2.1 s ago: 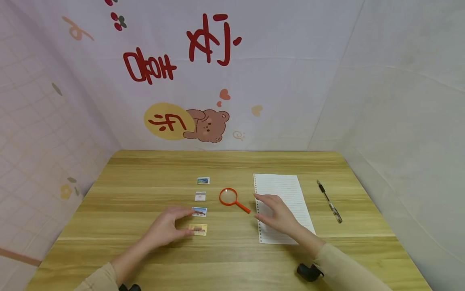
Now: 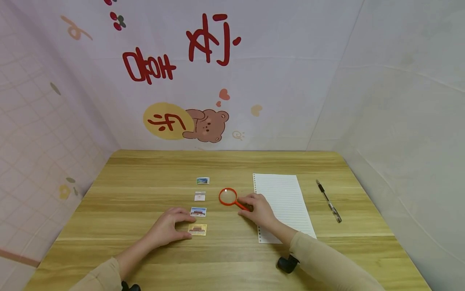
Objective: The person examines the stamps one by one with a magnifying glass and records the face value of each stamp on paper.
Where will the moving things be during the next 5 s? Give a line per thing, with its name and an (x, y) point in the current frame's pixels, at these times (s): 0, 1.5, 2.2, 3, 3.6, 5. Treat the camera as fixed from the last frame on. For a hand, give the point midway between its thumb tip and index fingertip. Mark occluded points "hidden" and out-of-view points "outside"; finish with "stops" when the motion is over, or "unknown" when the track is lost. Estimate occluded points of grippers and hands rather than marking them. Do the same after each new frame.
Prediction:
red magnifying glass: (232, 200) (229, 206) (216, 221) (206, 229) (202, 229) (209, 228)
right hand: (239, 208) (239, 209) (227, 223) (217, 230) (213, 229) (221, 230)

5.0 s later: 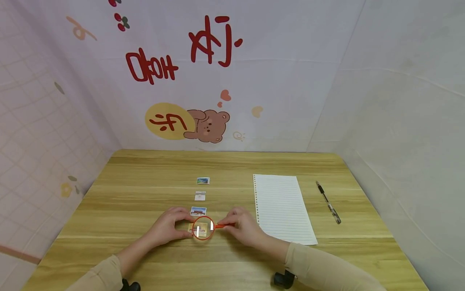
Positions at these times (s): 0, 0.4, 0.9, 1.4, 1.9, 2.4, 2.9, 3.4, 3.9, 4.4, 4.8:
red magnifying glass: (209, 227) (212, 225) (223, 210) (229, 202) stops
right hand: (221, 229) (224, 227) (233, 214) (238, 207) (238, 206) (238, 206) (238, 207) (238, 207) (242, 203) (255, 200) (266, 195)

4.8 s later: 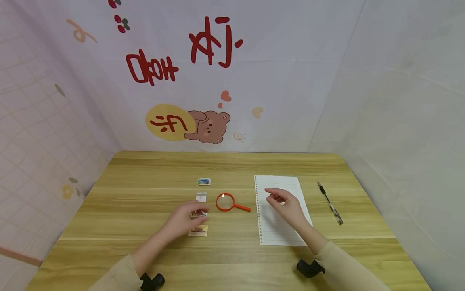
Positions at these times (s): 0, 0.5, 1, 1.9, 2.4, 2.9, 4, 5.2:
left hand: (209, 216) (245, 220) (265, 222) (270, 234) (270, 237) unknown
right hand: (267, 196) (284, 195) (308, 191) (329, 189) (328, 190) (327, 191) (328, 192) (321, 184)

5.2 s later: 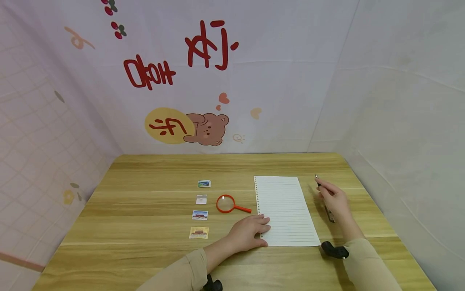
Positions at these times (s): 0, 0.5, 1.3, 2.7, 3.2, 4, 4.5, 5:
black pen: (324, 199) (313, 197) (311, 190) (287, 186) (284, 187) stops
right hand: (320, 184) (311, 182) (297, 183) (272, 189) (269, 191) (267, 191) (267, 196) (268, 195)

